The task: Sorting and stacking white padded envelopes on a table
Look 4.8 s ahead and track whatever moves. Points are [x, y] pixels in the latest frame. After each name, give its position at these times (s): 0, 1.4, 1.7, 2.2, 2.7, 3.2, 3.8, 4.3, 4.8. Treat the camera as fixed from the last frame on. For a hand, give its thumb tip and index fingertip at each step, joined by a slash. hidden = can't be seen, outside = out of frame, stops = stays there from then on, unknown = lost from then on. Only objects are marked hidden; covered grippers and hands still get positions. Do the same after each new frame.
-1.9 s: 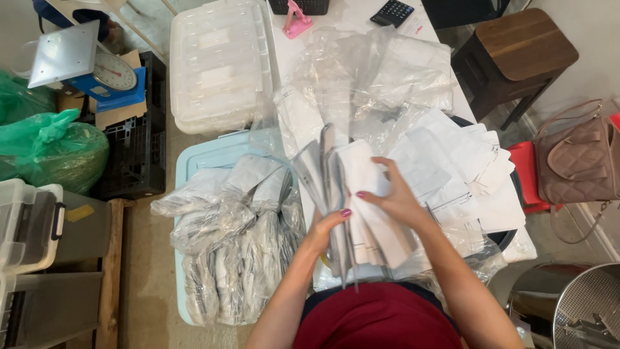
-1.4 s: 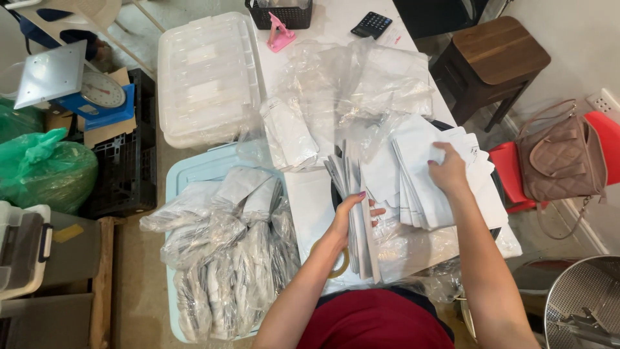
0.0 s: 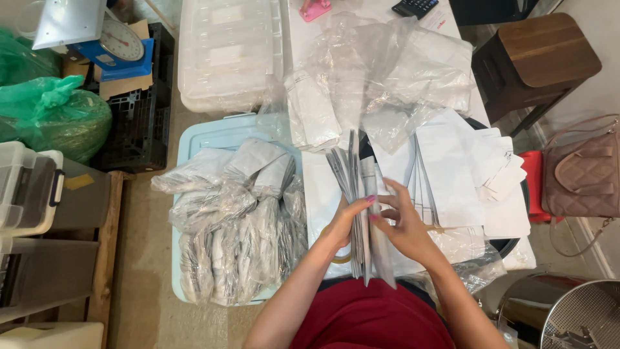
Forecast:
left hand: [373, 200]/[361, 190] [366, 210]/[356, 191] [361, 204]/[355, 187] [360, 213]/[354, 196] [365, 208]/[360, 188] [361, 210]/[353, 191] [363, 200]/[353, 180] [362, 189]/[341, 175] [362, 193]/[341, 173]
right hand: [374, 218]/[385, 179] [361, 222]/[368, 189] [368, 217]/[373, 186] [358, 224]/[371, 187] [359, 223]/[372, 186] [357, 225]/[366, 192] [370, 217]/[370, 191] [349, 223]/[362, 194] [352, 222]/[364, 193]

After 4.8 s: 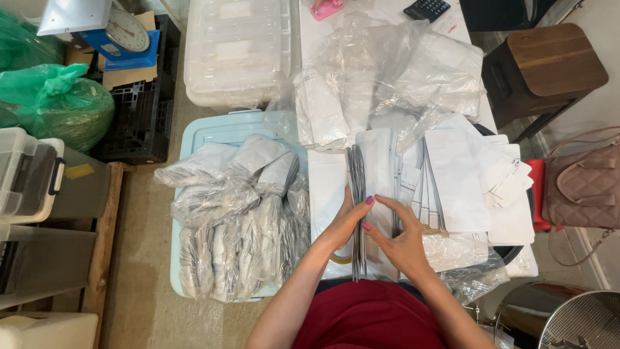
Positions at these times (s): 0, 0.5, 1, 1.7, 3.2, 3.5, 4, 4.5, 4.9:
large stack of white envelopes: [373, 207] [373, 209] [372, 210] [372, 208] [372, 208] [373, 208] [388, 211] [430, 171] [438, 167]
small bunch of white envelopes: [452, 180] [452, 180] [452, 180] [452, 180] [452, 180] [452, 180] [452, 180] [463, 178] [468, 179]
left hand: [374, 196]/[351, 174] [376, 194]/[354, 174] [374, 188]/[352, 172] [361, 184]/[347, 178] [356, 190]/[346, 186] [356, 190]/[347, 185] [382, 205]/[380, 192] [440, 162]/[429, 155] [452, 152]/[431, 152]
right hand: [362, 225]/[376, 196] [381, 218]/[373, 203] [381, 216]/[381, 201] [358, 233]/[378, 200] [353, 233]/[373, 201] [355, 233]/[373, 201] [393, 214]/[423, 170] [462, 161]/[477, 158] [470, 171]/[476, 150]

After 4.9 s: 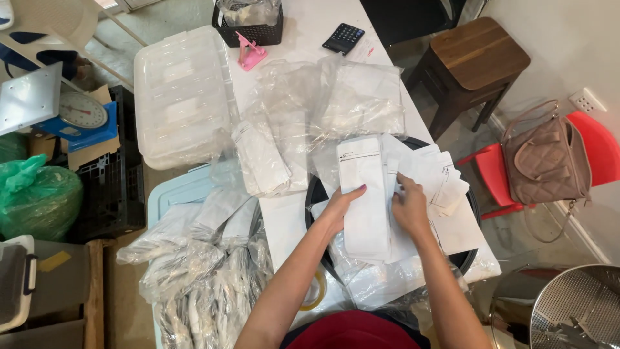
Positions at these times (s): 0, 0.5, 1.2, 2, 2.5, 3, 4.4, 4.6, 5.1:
large stack of white envelopes: [365, 199] [333, 235] [311, 247] [341, 260] [308, 264] [354, 273] outside outside [527, 331]
clear plastic bag of envelopes: [387, 267] [387, 267] [387, 267] [387, 267] [387, 267] [387, 267] [387, 267] [387, 267] [408, 251]
left hand: [370, 185]/[359, 183] [313, 218]/[322, 214] [289, 234]/[300, 230] [322, 242]/[338, 242] [292, 250]/[313, 238] [352, 265]/[356, 250] outside/[466, 286] [557, 348]/[522, 300] [415, 294]/[418, 293]
right hand: [396, 195]/[398, 173] [382, 195]/[389, 181] [346, 194]/[364, 177] [360, 252]/[355, 231] [378, 226]/[400, 203] [339, 271]/[362, 237] [487, 332]/[495, 299] [526, 343]/[519, 322] [491, 331]/[482, 318]

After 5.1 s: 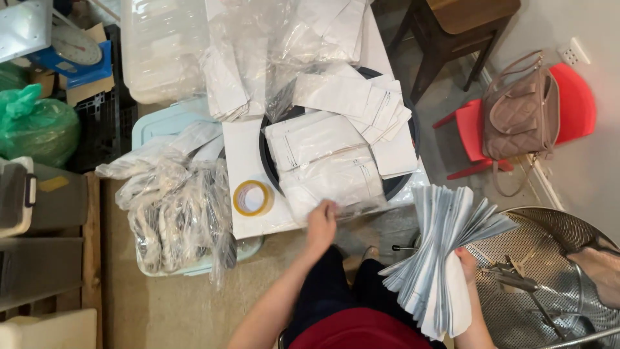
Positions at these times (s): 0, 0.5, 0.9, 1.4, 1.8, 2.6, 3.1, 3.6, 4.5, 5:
large stack of white envelopes: [441, 257] [352, 244] [341, 249] [332, 237] [327, 228] [333, 223] [334, 218] [325, 219] stops
clear plastic bag of envelopes: [325, 167] [323, 162] [320, 162] [313, 166] [313, 167] [314, 167] [313, 164] [308, 162] [306, 171] [309, 171]
left hand: [332, 208]/[335, 208] [331, 167]/[338, 177] [348, 195]/[342, 174] [353, 183]/[362, 181] [360, 194]/[361, 162] [319, 222]/[335, 204] [305, 195]/[310, 203] [284, 209]/[276, 224] [291, 220]/[289, 227] [295, 233]/[289, 230]
right hand: [409, 255]/[406, 247] [353, 233]/[350, 225] [342, 232]/[345, 223] [334, 213]/[335, 217] [321, 219]/[333, 215] [329, 215]/[330, 219] [334, 213]/[329, 219] [332, 214]/[323, 216] [319, 226]/[345, 223] [323, 219]/[321, 223]

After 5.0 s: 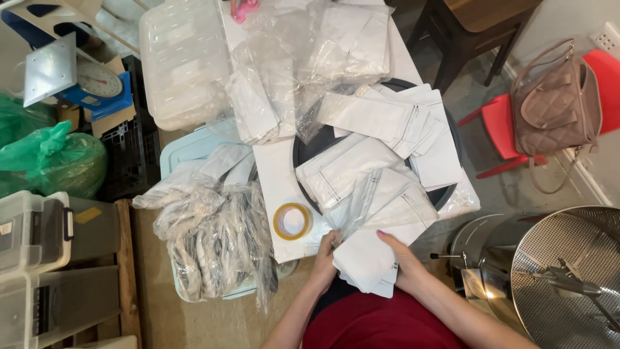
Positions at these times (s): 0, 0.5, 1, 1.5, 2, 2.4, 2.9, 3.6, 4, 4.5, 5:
large stack of white envelopes: [378, 235] [386, 237] [391, 238] [388, 239] [386, 229] [383, 224] [372, 224] stops
clear plastic bag of envelopes: [356, 184] [360, 183] [361, 179] [364, 183] [360, 182] [361, 180] [355, 177] [351, 175] stops
left hand: [348, 249]/[342, 246] [374, 201]/[368, 182] [377, 197]/[370, 188] [363, 230]/[373, 221] [374, 234]/[368, 205] [366, 221]/[374, 203] [367, 203]/[378, 199] [360, 213]/[372, 205] [360, 210]/[371, 202] [357, 203]/[366, 202] [344, 202]/[354, 195]
right hand: [377, 233]/[373, 237] [386, 237]/[378, 234] [387, 243]/[385, 245] [398, 218]/[381, 230] [390, 218]/[417, 224] [406, 210]/[413, 209] [395, 214]/[393, 215] [378, 228]/[388, 224] [377, 222]/[377, 217] [377, 208]/[382, 212] [381, 199]/[381, 202]

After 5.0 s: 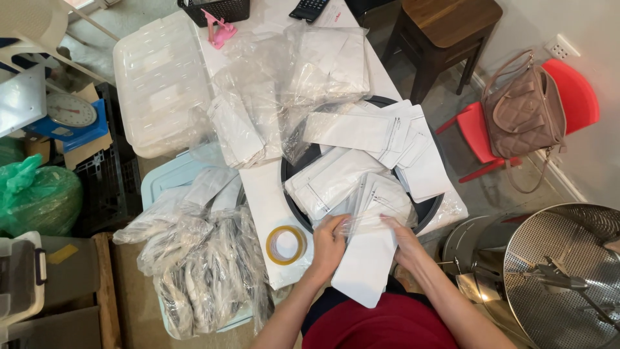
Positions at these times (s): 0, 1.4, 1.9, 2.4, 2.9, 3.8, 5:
large stack of white envelopes: [372, 238] [364, 234] [361, 229] [359, 226] [334, 220] [343, 197] [344, 198]
clear plastic bag of envelopes: [345, 191] [341, 203] [339, 201] [329, 200] [294, 209] [305, 197] [307, 203]
left hand: [342, 222]/[351, 215] [325, 246]/[328, 251] [324, 240]/[325, 247] [337, 235]/[327, 259] [329, 245]/[320, 265] [352, 237]/[346, 247] [347, 251]/[352, 251]
right hand: [377, 216]/[377, 218] [367, 211]/[381, 212] [363, 211]/[379, 212] [349, 204]/[368, 219] [327, 186]/[330, 185] [333, 177]/[346, 175] [329, 203]/[339, 184]

